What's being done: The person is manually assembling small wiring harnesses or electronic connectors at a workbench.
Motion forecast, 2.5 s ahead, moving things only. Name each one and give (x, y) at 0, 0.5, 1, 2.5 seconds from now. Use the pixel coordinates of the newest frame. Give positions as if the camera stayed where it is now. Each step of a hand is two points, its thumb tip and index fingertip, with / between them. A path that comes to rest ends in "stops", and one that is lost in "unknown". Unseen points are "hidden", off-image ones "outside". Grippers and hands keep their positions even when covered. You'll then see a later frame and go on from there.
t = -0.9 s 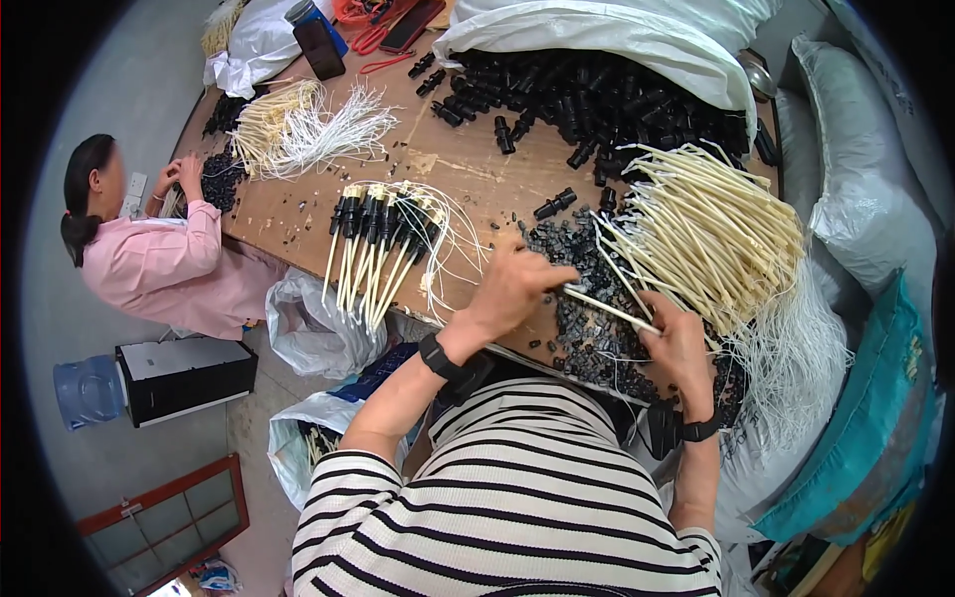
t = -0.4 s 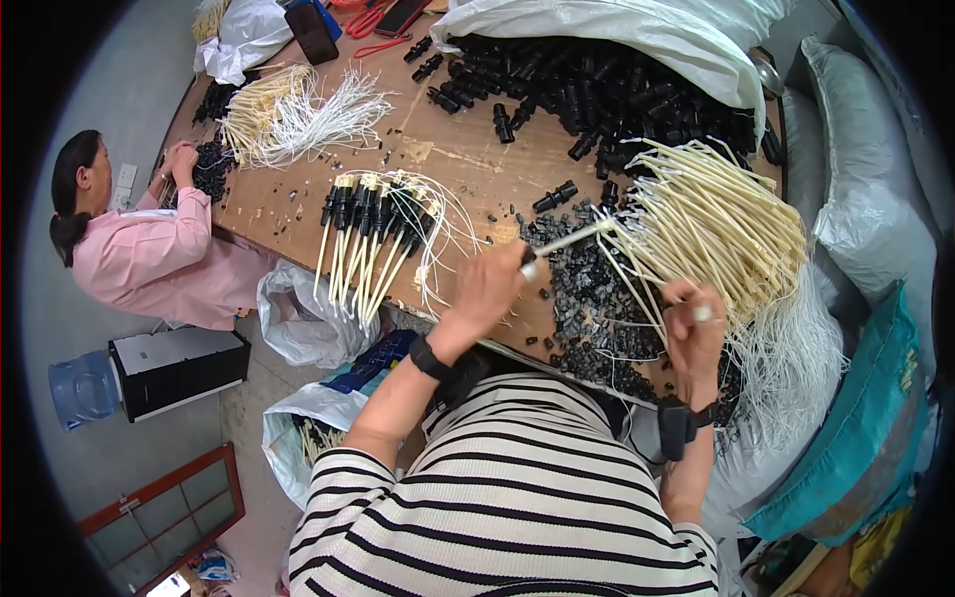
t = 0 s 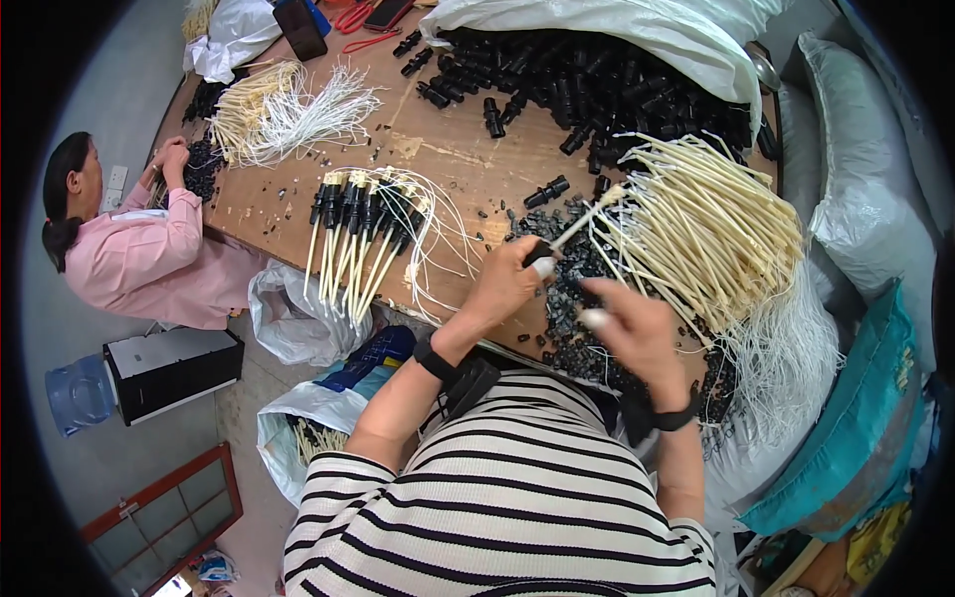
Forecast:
cream plastic rod with white string: (575, 227) (581, 268) (572, 302) (591, 309)
black plastic connector: (537, 254) hidden hidden (573, 310)
left hand: (547, 262)/(550, 261) (528, 280)/(552, 262) (547, 305)/(569, 281) (489, 243)/(496, 229)
right hand: (604, 309)/(604, 289) (588, 295)/(587, 285) (572, 304)/(573, 292) (591, 298)/(585, 299)

